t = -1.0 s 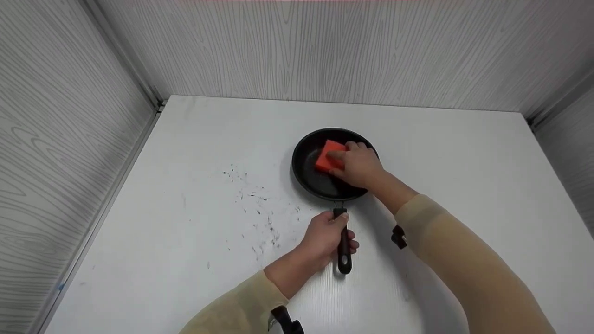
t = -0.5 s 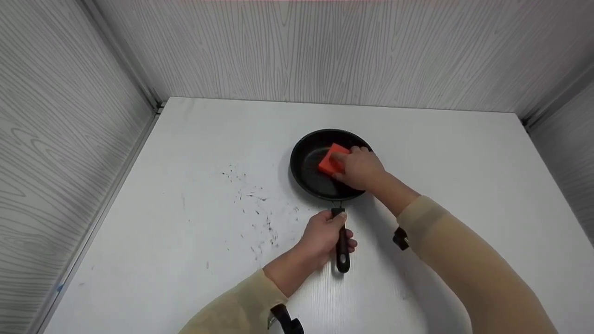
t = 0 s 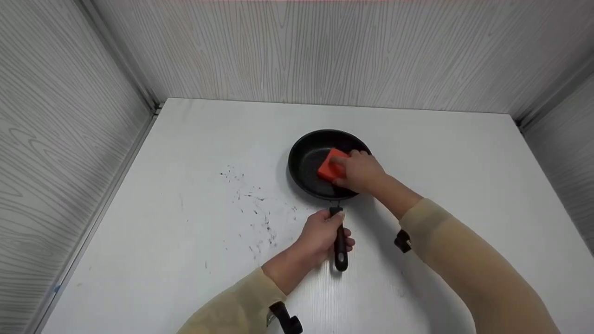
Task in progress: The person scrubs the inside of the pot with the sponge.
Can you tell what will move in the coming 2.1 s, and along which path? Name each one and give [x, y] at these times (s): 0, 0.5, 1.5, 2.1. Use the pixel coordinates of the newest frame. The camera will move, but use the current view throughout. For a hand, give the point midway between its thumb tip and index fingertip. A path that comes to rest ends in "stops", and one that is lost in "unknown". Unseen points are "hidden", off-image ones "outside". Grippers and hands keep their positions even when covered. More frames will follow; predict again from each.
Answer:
orange sponge: [333, 164] [329, 175] [384, 153] [401, 159]
right hand: [328, 167] [325, 175] [380, 151] [398, 159]

